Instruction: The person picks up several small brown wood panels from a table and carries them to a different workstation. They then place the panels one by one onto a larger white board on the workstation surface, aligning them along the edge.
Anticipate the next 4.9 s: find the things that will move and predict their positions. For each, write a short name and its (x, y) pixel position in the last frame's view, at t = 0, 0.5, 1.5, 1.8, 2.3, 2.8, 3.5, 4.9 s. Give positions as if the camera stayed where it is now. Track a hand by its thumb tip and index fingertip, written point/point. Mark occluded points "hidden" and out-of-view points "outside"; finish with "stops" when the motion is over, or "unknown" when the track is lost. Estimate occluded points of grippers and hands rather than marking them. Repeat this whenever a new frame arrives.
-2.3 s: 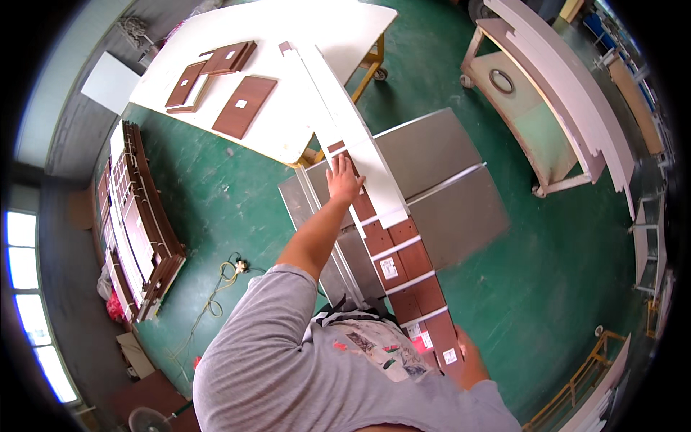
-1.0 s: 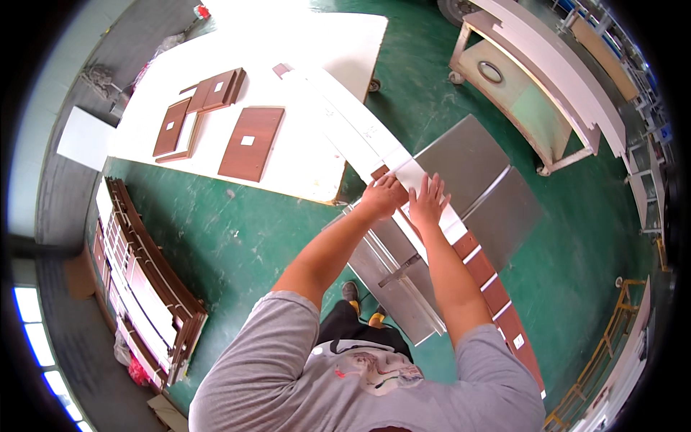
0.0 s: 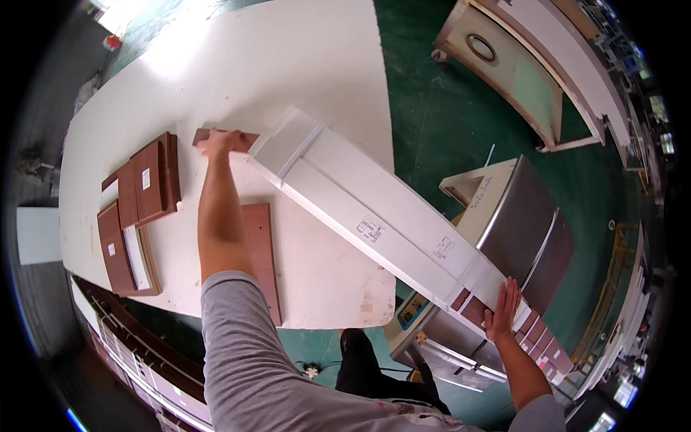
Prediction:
long strapped bundle of white and brown boards: (505, 310) (505, 310) (505, 310) (503, 315) (522, 347) (516, 341) hidden hidden
small brown wood panel: (225, 140) (320, 115) (544, 294) (531, 325) (544, 363) (537, 359) (526, 356) (526, 356)
left hand: (249, 132)/(226, 125) (290, 153)/(286, 111) (511, 296)/(519, 277) (502, 329)/(518, 308) (534, 341)/(538, 329) (541, 325)/(532, 322) (452, 363)/(430, 373) (456, 354)/(439, 364)
right hand: (490, 311)/(509, 284) (483, 309)/(505, 285) (545, 397)/(545, 398) unknown

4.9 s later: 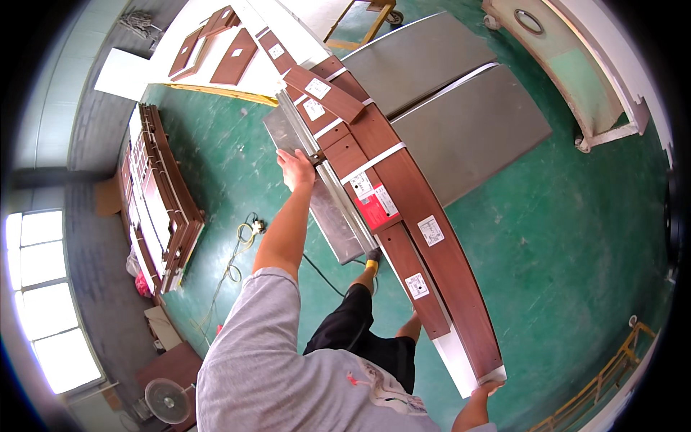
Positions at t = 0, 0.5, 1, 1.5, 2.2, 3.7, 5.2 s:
small brown wood panel: (322, 93) (322, 93) (322, 93) (322, 93) (322, 93) (322, 93) (359, 190)
narrow brown wood panel with drilled holes: (415, 282) (415, 282) (415, 282) (415, 282) (415, 282) (415, 282) (424, 299)
left hand: (301, 151)/(280, 152) (309, 157)/(291, 151) (323, 180)/(305, 173) (324, 186)/(307, 178) (324, 188)/(306, 180) (395, 162)/(399, 150) (366, 214)/(391, 211)

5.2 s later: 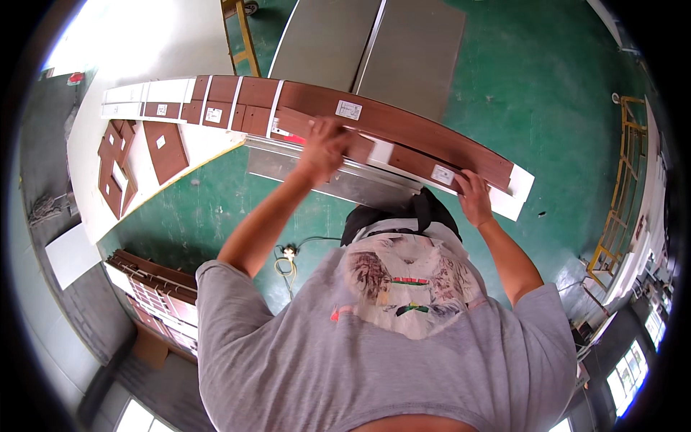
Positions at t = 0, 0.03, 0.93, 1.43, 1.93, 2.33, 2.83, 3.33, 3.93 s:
long strapped bundle of white and brown boards: (225, 103) (225, 103) (225, 103) (225, 103) (241, 106) (257, 98) (241, 99) (246, 88) (246, 88)
small brown wood panel: (324, 134) (340, 143) (378, 149) (368, 151) (377, 149) stops
narrow brown wood panel with drilled holes: (434, 171) (445, 175) (463, 182) stops
white plastic packing strap: (371, 41) (371, 41) (371, 41) (371, 41) (371, 41) (371, 41) (371, 41) (414, 5) (426, 0)
left hand: (341, 151)/(356, 133) (353, 157)/(370, 140) (367, 154)/(376, 137) (366, 160)/(369, 136) (349, 167)/(323, 174) (381, 150)/(346, 157) (398, 95)/(381, 89) (420, 24)/(406, 13) (424, 5)/outside
right hand: (464, 194)/(461, 176) (470, 197)/(467, 178) (472, 199)/(472, 178) (477, 189)/(488, 168) (529, 177)/(518, 180) (526, 181)/(514, 188) (524, 185)/(513, 191) (508, 250)/(509, 249) (524, 268)/(526, 266)

